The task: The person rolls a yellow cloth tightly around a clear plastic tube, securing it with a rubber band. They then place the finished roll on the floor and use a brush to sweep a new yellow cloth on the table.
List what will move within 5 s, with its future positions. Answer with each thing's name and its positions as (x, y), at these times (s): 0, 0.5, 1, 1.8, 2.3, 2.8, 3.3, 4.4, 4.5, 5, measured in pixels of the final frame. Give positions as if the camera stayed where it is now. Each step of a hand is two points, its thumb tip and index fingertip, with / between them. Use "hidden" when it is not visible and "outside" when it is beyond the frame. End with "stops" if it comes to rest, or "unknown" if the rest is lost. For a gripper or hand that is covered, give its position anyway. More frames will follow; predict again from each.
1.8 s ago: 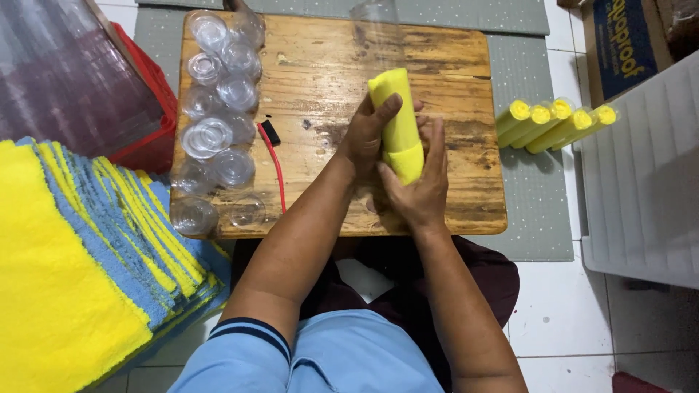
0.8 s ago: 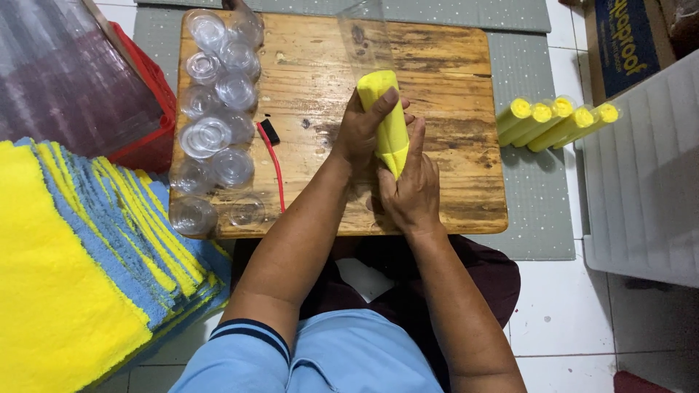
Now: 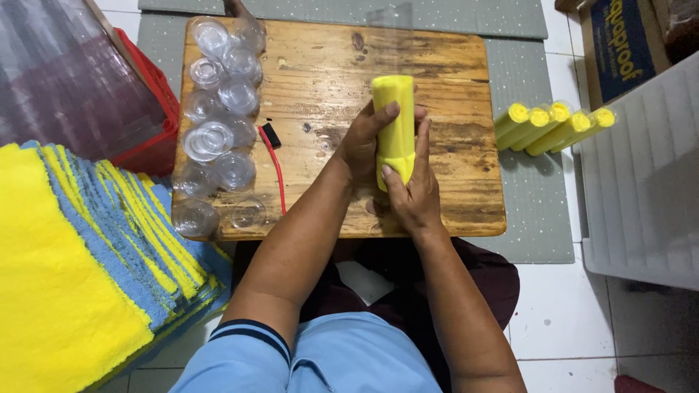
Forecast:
clear plastic tube with rolled yellow cloth: (394, 112) (379, 105) (378, 101) (375, 104) (370, 98) (372, 101) (375, 103) (370, 99) (371, 100) (381, 100)
left hand: (401, 107)/(407, 98) (382, 86)/(384, 87) (367, 78)/(378, 85) (382, 89)/(381, 93) (364, 80)/(369, 86) (371, 86)/(377, 94) (382, 93)/(384, 97) (370, 81)/(378, 90) (373, 83)/(381, 92) (388, 90)/(388, 94)
right hand: (385, 169)/(429, 120) (405, 161)/(404, 148) (384, 166)/(404, 143) (395, 163)/(408, 139) (389, 161)/(408, 137) (387, 164)/(407, 144) (398, 162)/(413, 143) (384, 163)/(407, 134) (386, 164)/(409, 135) (400, 160)/(420, 134)

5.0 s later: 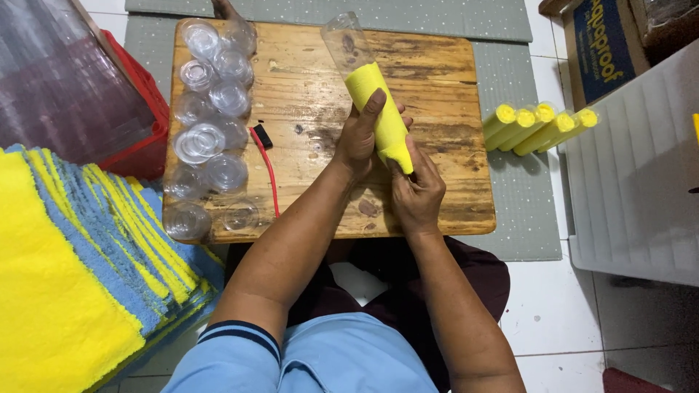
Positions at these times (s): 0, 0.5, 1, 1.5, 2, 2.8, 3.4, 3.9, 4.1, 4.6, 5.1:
clear plastic tube with rolled yellow cloth: (374, 102) (366, 98) (371, 99) (367, 100) (372, 102) (373, 100) (368, 103) (369, 102) (372, 104) (375, 107) (356, 97)
left hand: (380, 91)/(380, 95) (364, 79)/(371, 89) (384, 93)/(379, 94) (380, 87)/(373, 95) (396, 98)/(381, 100) (387, 99)/(376, 104) (383, 91)/(377, 101) (387, 93)/(377, 103) (396, 102)/(385, 111) (387, 100)/(386, 105) (367, 84)/(365, 93)
right hand: (392, 160)/(412, 134) (379, 167)/(394, 141) (390, 164)/(422, 137) (384, 166)/(391, 150) (399, 170)/(397, 149) (379, 164)/(397, 138) (381, 163)/(397, 144) (389, 163)/(395, 154) (395, 162)/(402, 152) (410, 161)/(419, 146) (395, 147)/(393, 138)

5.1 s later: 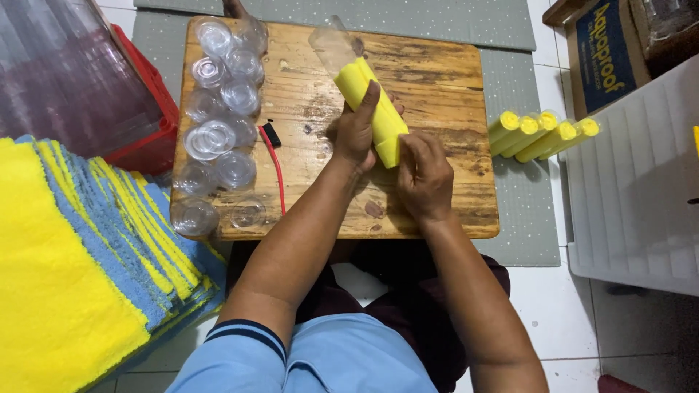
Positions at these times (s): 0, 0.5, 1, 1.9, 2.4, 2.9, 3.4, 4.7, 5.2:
clear plastic tube with rolled yellow cloth: (366, 98) (365, 94) (371, 93) (372, 93) (375, 89) (385, 88) (370, 90) stops
left hand: (377, 86)/(374, 94) (377, 82)/(375, 87) (389, 86)/(378, 93) (384, 89)/(376, 89) (394, 92)/(380, 87) (397, 89)/(389, 88) (389, 89)/(370, 90) (388, 84)/(368, 84) (395, 88)/(376, 89)
right hand: (404, 149)/(402, 139) (389, 153)/(398, 139) (397, 149)/(403, 136) (401, 146)/(403, 137) (399, 151)/(405, 139) (404, 148)/(414, 136) (404, 146)/(406, 137) (396, 151)/(422, 128) (397, 148)/(411, 132)

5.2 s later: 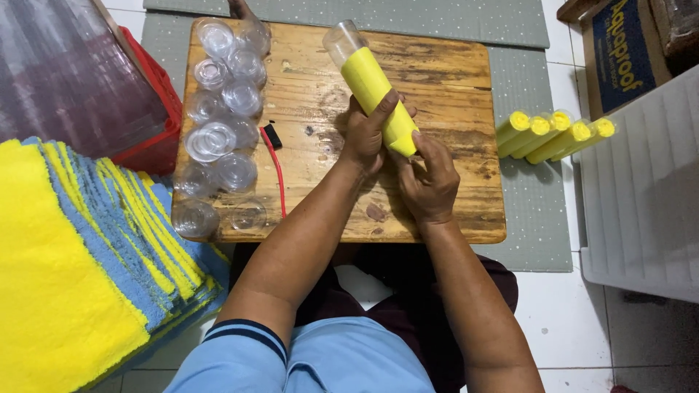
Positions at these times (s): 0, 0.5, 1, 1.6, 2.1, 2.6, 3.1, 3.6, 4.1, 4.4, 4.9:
clear plastic tube with rolled yellow cloth: (374, 92) (380, 93) (370, 96) (366, 100) (367, 99) (363, 99) (365, 97) (364, 99) (360, 97) (364, 100) (366, 100)
left hand: (398, 90)/(379, 91) (412, 101)/(386, 94) (378, 87)/(367, 85) (373, 85)/(363, 87) (378, 87)/(368, 88) (363, 80)/(363, 82) (368, 80)/(360, 79) (376, 86)/(375, 88) (359, 80)/(361, 79) (359, 83)/(365, 85) (369, 87)/(368, 80)
right hand: (400, 151)/(414, 135) (410, 155)/(413, 145) (396, 156)/(406, 147) (407, 166)/(402, 154) (407, 160)/(400, 150) (396, 156)/(407, 150) (394, 156)/(407, 147) (397, 160)/(402, 149) (398, 157)/(400, 156) (379, 167)/(401, 156) (399, 163)/(399, 155)

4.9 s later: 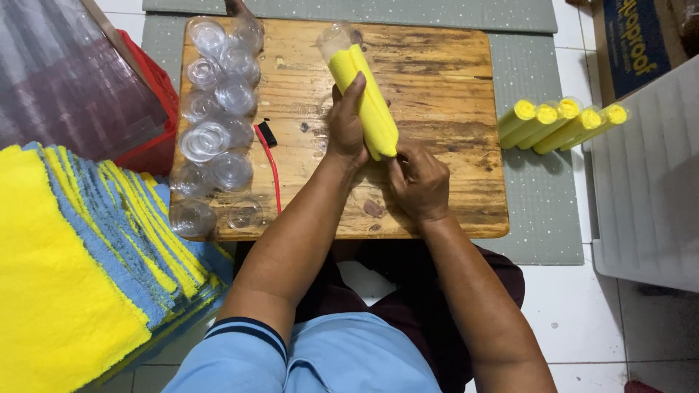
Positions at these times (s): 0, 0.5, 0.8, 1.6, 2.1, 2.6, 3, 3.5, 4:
clear plastic tube with rolled yellow cloth: (359, 93) (356, 90) (372, 95) (378, 103) (384, 104) (371, 96) (378, 101) (382, 103) (387, 102)
left hand: (361, 79)/(362, 72) (353, 70)/(352, 77) (373, 76)/(371, 84) (387, 89)/(382, 83) (395, 97)/(388, 87) (374, 81)/(372, 82) (378, 89)/(382, 86) (384, 87)/(391, 85) (395, 96)/(394, 85)
right hand: (395, 156)/(395, 148) (388, 155)/(406, 141) (381, 164)/(386, 139) (380, 164)/(374, 137) (391, 162)/(380, 139) (378, 164)/(370, 140) (379, 169)/(378, 136) (382, 170)/(376, 140) (395, 160)/(388, 130)

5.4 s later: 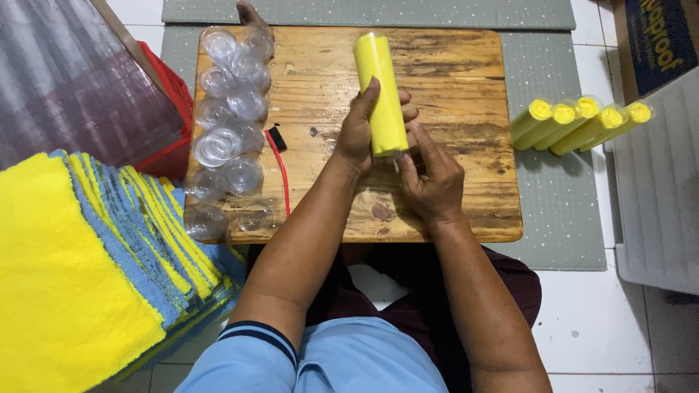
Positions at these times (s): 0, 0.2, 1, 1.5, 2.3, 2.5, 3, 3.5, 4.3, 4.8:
clear plastic tube with rolled yellow cloth: (381, 95) (390, 99) (419, 113) (418, 103) (416, 107) stops
clear plastic lid: (255, 216) (255, 216) (255, 216) (255, 216) (255, 216) (248, 217) (255, 230) (294, 221) (437, 134) (431, 74)
left hand: (380, 83)/(392, 91) (390, 91)/(394, 97) (437, 152)/(414, 91) (430, 140)/(383, 75) (261, 244)/(245, 235) (259, 245)/(237, 233) (269, 236)/(236, 214) (300, 225)/(270, 199) (418, 139)/(411, 110) (409, 100)/(420, 53)
right hand: (402, 153)/(412, 125) (406, 154)/(416, 128) (453, 85)/(438, 87) (432, 59)/(432, 65) (261, 232)/(262, 224) (262, 229)/(261, 227) (272, 237)/(274, 230) (307, 223)/(311, 213) (422, 156)/(433, 131) (443, 93)/(449, 61)

